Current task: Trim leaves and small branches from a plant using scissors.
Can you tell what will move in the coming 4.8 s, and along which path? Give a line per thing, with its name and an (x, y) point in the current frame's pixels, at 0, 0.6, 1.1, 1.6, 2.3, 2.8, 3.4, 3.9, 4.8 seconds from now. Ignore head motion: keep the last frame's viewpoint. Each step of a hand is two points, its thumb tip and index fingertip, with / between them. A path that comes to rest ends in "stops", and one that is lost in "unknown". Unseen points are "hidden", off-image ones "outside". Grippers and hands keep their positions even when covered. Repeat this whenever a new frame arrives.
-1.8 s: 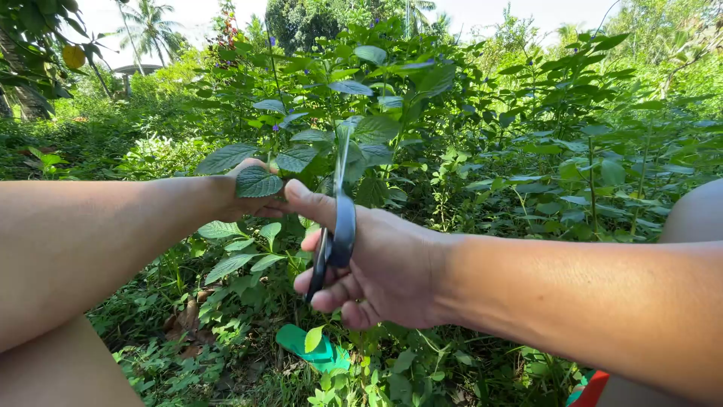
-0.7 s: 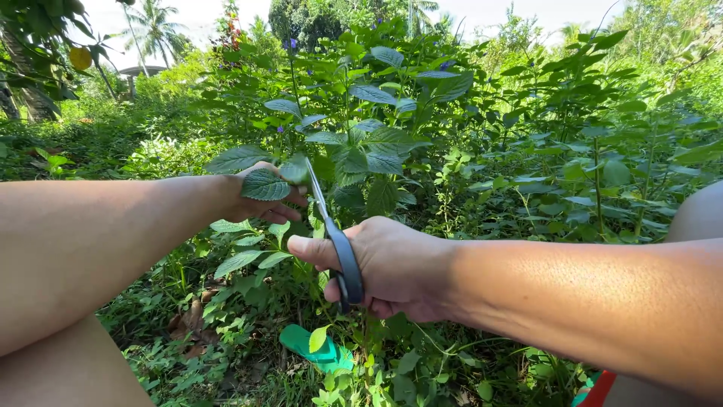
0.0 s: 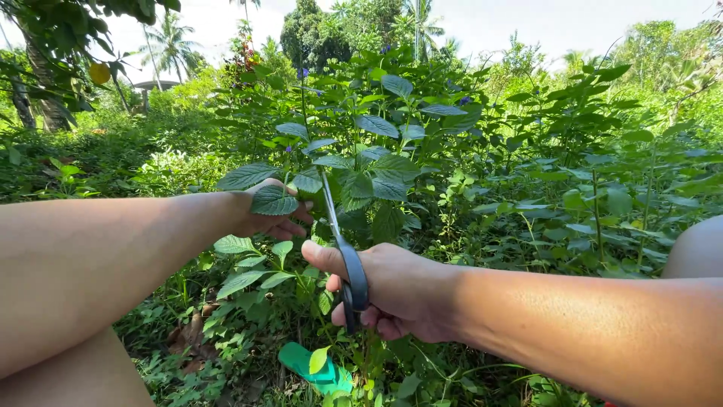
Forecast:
black-handled scissors: (341, 246) (351, 242) (340, 233) (353, 251) (354, 256) (345, 261) (353, 256) (350, 254) (354, 260)
left hand: (294, 192)/(309, 212) (290, 186)/(305, 204) (295, 207)/(299, 185) (302, 210)/(306, 205) (300, 210)/(306, 201) (302, 206)/(309, 196) (312, 215)/(309, 210) (301, 222)/(308, 209) (303, 212)/(308, 210)
right hand: (309, 247)/(337, 294) (313, 250)/(345, 286) (299, 227)/(327, 280) (313, 246)/(340, 295) (317, 248)/(339, 298) (308, 254)/(329, 302) (313, 262)/(337, 293) (312, 256)/(336, 300) (316, 265)/(343, 301)

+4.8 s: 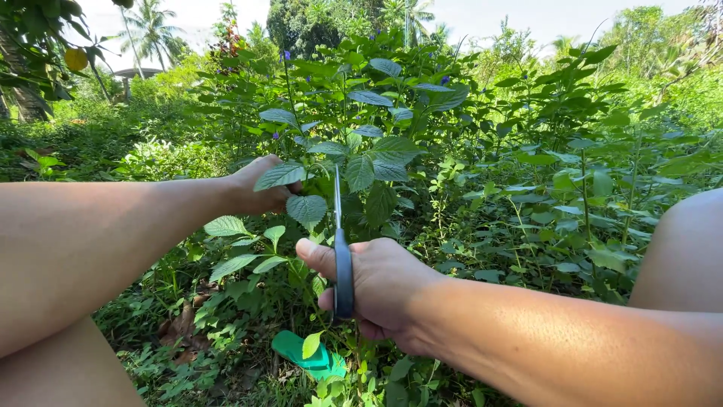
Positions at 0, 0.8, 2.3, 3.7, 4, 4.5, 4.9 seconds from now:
black-handled scissors: (340, 240) (335, 240) (333, 247) (312, 252) (328, 247) (309, 267) (325, 252)
leafy plant with purple flowers: (341, 156) (341, 157) (355, 171) (342, 160) (345, 161) (347, 159) (335, 154)
left hand: (291, 197)/(296, 195) (292, 196)/(297, 195) (301, 218)/(305, 207) (311, 212)/(303, 203) (314, 214)/(303, 210) (307, 206)/(298, 202) (311, 203)/(295, 203)
right hand: (301, 245)/(330, 281) (297, 246)/(330, 285) (295, 253)/(326, 294) (275, 247)/(295, 306) (293, 239)/(314, 292) (268, 277)/(306, 329) (284, 255)/(309, 309)

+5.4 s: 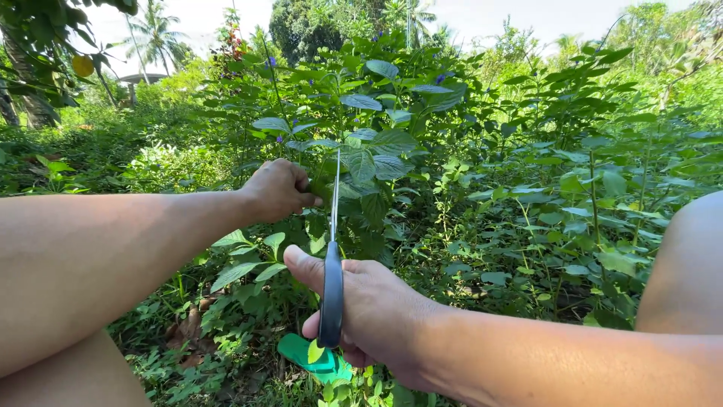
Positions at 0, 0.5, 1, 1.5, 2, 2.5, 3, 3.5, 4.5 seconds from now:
black-handled scissors: (333, 249) (340, 248) (333, 248) (339, 248) (310, 273) (336, 234) (326, 252) (354, 201) (468, 114)
leafy plant with purple flowers: (342, 153) (349, 158) (345, 155) (346, 158) (348, 152) (353, 154) (346, 155) (328, 160) (343, 135)
left hand: (318, 204)/(298, 204) (318, 206)/(302, 208) (318, 204)/(303, 207) (318, 206)/(303, 208) (298, 200)/(307, 190) (305, 172)/(304, 167) (301, 186)/(305, 172) (338, 202)/(330, 207) (402, 222)/(390, 225)
right hand: (295, 251)/(312, 307) (303, 255)/(327, 297) (296, 244)/(310, 298) (303, 241)/(318, 292) (268, 283)/(288, 330) (301, 233)/(307, 280) (292, 249)/(304, 300) (321, 193)/(305, 244) (464, 48)/(417, 134)

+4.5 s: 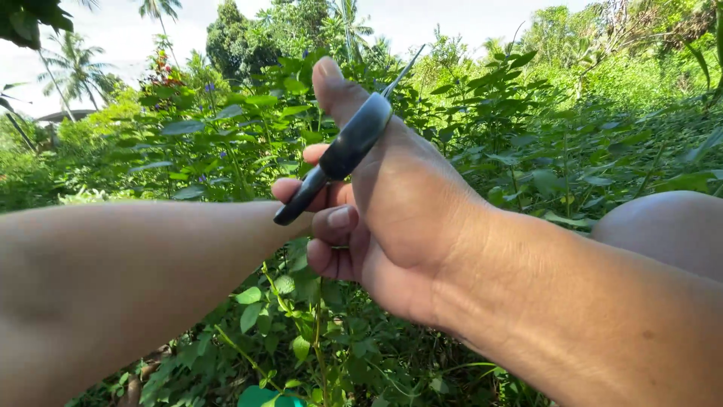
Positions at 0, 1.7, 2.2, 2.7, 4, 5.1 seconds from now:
black-handled scissors: (356, 136) (292, 213) (302, 116) (199, 136) (304, 256) (327, 241)
leafy plant with purple flowers: (260, 158) (279, 150) (250, 169) (140, 146) (266, 194) (267, 197)
left hand: (333, 242)/(323, 246) (278, 155)/(272, 162) (332, 190)/(326, 202) (276, 227)/(273, 234) (273, 231)/(279, 240) (290, 256)/(298, 268)
right hand: (331, 71)/(313, 158) (238, 204)/(255, 252) (301, 59)/(313, 105) (199, 67)/(215, 123) (265, 296)/(317, 272) (297, 262)/(319, 265)

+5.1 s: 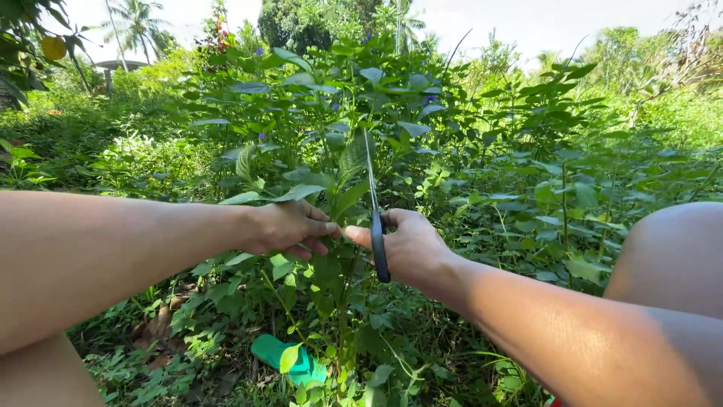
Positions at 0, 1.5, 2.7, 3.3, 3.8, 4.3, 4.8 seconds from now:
black-handled scissors: (376, 217) (361, 224) (378, 221) (433, 209) (421, 223) stops
left hand: (335, 228)/(339, 240) (324, 228)/(329, 237) (322, 237)/(323, 252) (307, 221)/(307, 236) (306, 222)/(306, 236) (304, 219)/(305, 232) (304, 217)/(303, 230)
right hand: (348, 231)/(364, 239) (332, 236)/(355, 265) (351, 235)/(383, 260) (416, 217)/(437, 248) (404, 247)/(443, 256) (402, 226)/(427, 264) (401, 230)/(426, 271)

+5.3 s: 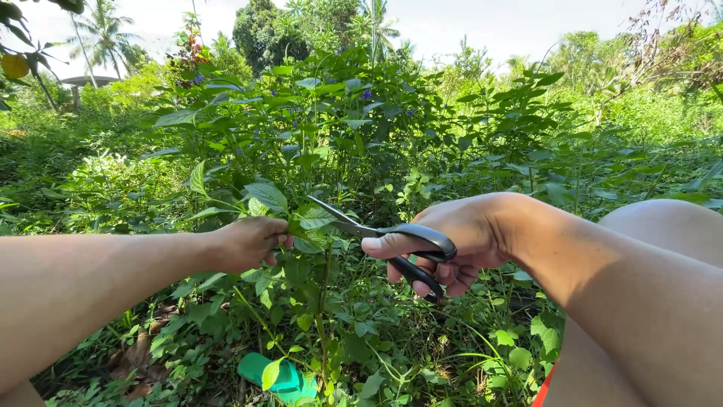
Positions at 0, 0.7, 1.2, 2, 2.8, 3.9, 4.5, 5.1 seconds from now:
black-handled scissors: (386, 236) (396, 238) (393, 251) (382, 220) (360, 243) (343, 255) (334, 261) (327, 275)
left hand: (286, 236)/(286, 250) (285, 235)/(286, 246) (289, 241)/(288, 253) (290, 242)/(289, 254) (289, 217)/(289, 223) (296, 225)/(293, 231) stops
right hand: (368, 240)/(398, 281) (379, 242)/(406, 282) (383, 265)/(412, 290) (375, 249)/(397, 269) (344, 201)/(348, 274) (315, 229)/(335, 293) (303, 249)/(330, 299) (295, 296)/(331, 313)

